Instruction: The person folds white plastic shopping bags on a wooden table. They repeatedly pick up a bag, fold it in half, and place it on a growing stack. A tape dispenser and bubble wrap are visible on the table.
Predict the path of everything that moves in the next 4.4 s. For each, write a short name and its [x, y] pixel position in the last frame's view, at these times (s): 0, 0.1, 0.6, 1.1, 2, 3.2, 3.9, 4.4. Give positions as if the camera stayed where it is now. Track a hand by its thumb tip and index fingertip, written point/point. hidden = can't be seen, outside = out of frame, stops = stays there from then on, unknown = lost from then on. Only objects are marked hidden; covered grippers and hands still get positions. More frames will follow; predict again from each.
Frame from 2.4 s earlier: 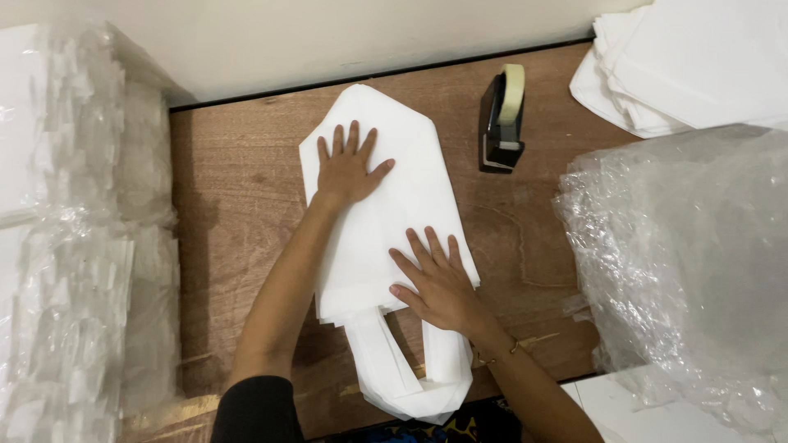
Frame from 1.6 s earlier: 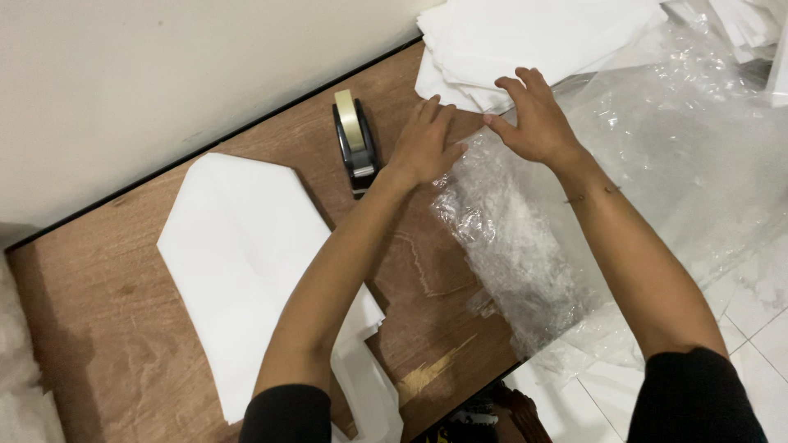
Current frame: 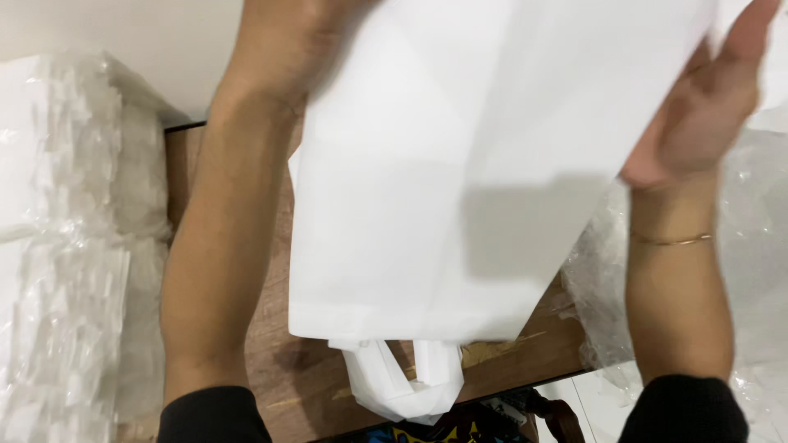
white shopping bag: [474, 160] [420, 151] [365, 203] [379, 214] stops
white shopping bag: hidden [675, 68] [675, 68] [675, 68] [675, 68] [675, 68] [713, 55] [462, 134]
left hand: [392, 6]/outside [310, 11]/outside [298, 145]/[292, 136] [317, 155]/[305, 143] [382, 152]/[365, 125] [581, 191]/[594, 165] [603, 70]/outside unknown

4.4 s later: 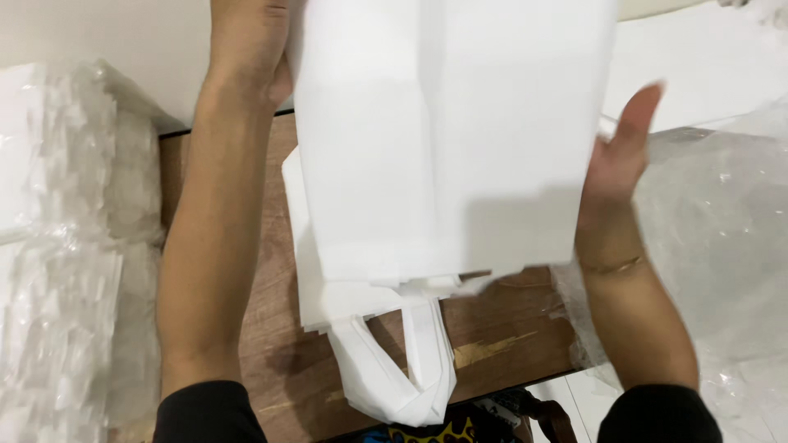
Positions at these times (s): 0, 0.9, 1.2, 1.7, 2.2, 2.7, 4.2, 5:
white shopping bag: [446, 135] [370, 216] [372, 218] [374, 219] [374, 219] [374, 219] [374, 219] hidden
white shopping bag: [702, 68] [702, 68] [702, 68] [702, 68] [702, 68] [702, 68] [395, 139] [374, 216]
right hand: [673, 96]/[541, 49] [434, 340]/[437, 304] [430, 341]/[437, 307] [374, 312]/[374, 273] [547, 185]/[567, 149] [653, 147]/[651, 121] [595, 231]/[494, 190] [448, 351]/[455, 308]

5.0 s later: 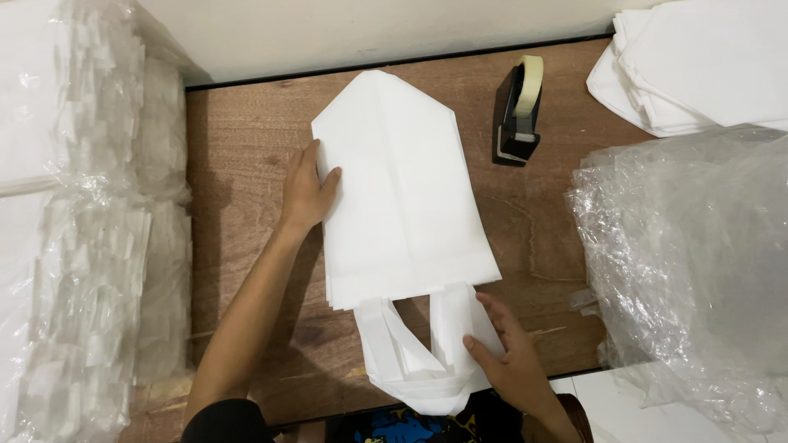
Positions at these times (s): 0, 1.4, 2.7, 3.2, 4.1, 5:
white shopping bag: [720, 62] [720, 62] [720, 62] [720, 62] [720, 62] [775, 68]
left hand: [336, 170]/[314, 142] [426, 156]/[412, 131] [409, 123]/[398, 119] [406, 121]/[397, 118] [556, 116]/[556, 98] [664, 159]/[658, 107]
right hand: [467, 339]/[477, 296] [415, 261]/[408, 243] [415, 260]/[414, 236] [415, 258]/[414, 235] [617, 121]/[621, 99] [739, 107]/[742, 90]

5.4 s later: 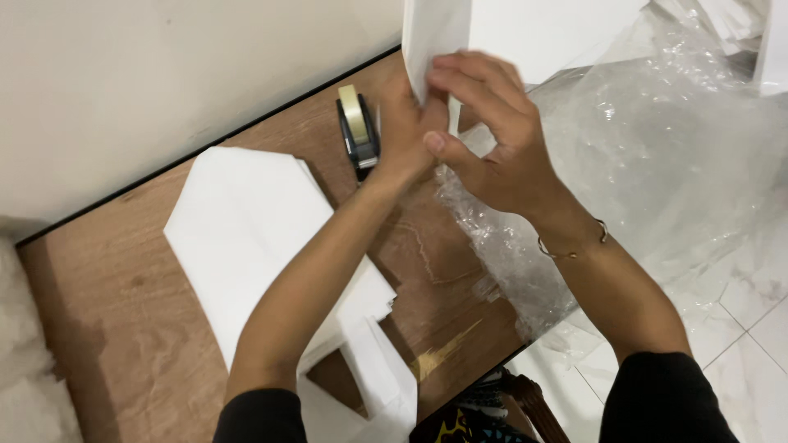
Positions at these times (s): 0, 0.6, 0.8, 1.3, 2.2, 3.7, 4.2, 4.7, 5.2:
white shopping bag: [437, 43] [186, 218] [244, 264] [264, 268] [270, 263] stops
left hand: [439, 74]/[447, 67] [73, 163]/[47, 141] [184, 237]/[155, 221] [201, 252]/[168, 226] [153, 253]/[167, 232] [183, 274]/[169, 259] [275, 221]/[252, 200] [352, 184]/[322, 150] [496, 162]/[489, 125]
right hand: [434, 123]/[439, 67] [390, 269]/[315, 282] [356, 340]/[344, 293] [370, 388]/[371, 334] [294, 176]/[287, 166] [330, 235]/[329, 200] [293, 397]/[273, 345] [381, 232]/[368, 186] [512, 108]/[511, 105]

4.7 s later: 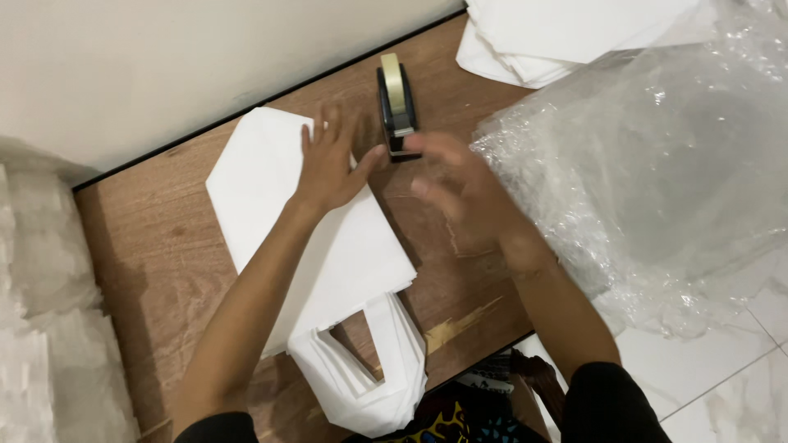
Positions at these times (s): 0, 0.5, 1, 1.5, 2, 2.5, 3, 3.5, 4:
white shopping bag: [579, 25] [579, 25] [579, 25] [491, 25] [311, 162] [319, 213] stops
left hand: [387, 147]/[360, 112] [533, 139]/[528, 101] [530, 121]/[521, 77] [509, 26]/[511, 39] [175, 127]/[142, 106] [227, 193]/[191, 175] [239, 198]/[208, 181] [237, 205]/[210, 188] [245, 210]/[215, 193]
right hand: [415, 190]/[405, 144] [555, 84]/[554, 82] [562, 69]/[583, 39] [493, 122]/[526, 39] [428, 246]/[387, 226] [390, 327]/[403, 255] [403, 334]/[409, 273] [414, 298]/[418, 263] [382, 258]/[404, 221]

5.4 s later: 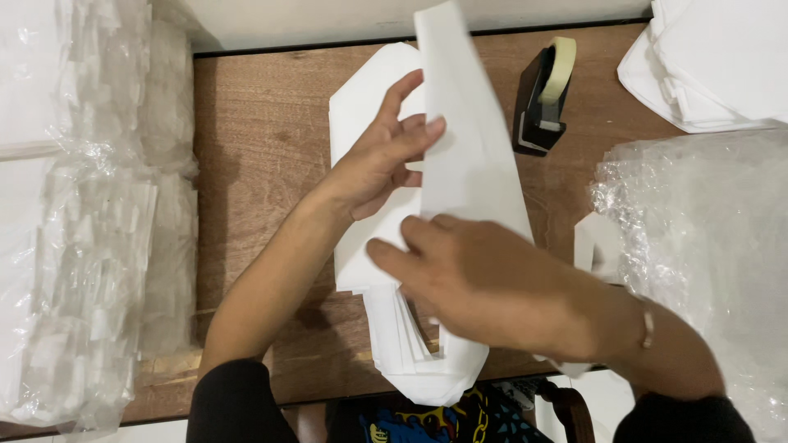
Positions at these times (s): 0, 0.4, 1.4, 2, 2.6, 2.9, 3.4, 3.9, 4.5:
white shopping bag: [470, 166] [432, 180] [415, 171] [427, 172] [414, 180] stops
left hand: [429, 123]/[424, 74] [371, 165]/[372, 128] [356, 176]/[339, 146] [354, 164]/[341, 135] [343, 184]/[334, 155] [338, 173]/[328, 151] [326, 123]/[325, 108] [339, 127]/[326, 107] [327, 188]/[323, 164]
right hand: [427, 289]/[403, 264] [572, 247]/[548, 211] [505, 219]/[512, 203] [537, 205]/[521, 190] [493, 235]/[495, 215] [494, 221]/[498, 201] [503, 108]/[492, 98] [491, 110]/[482, 90] [527, 176]/[502, 155]

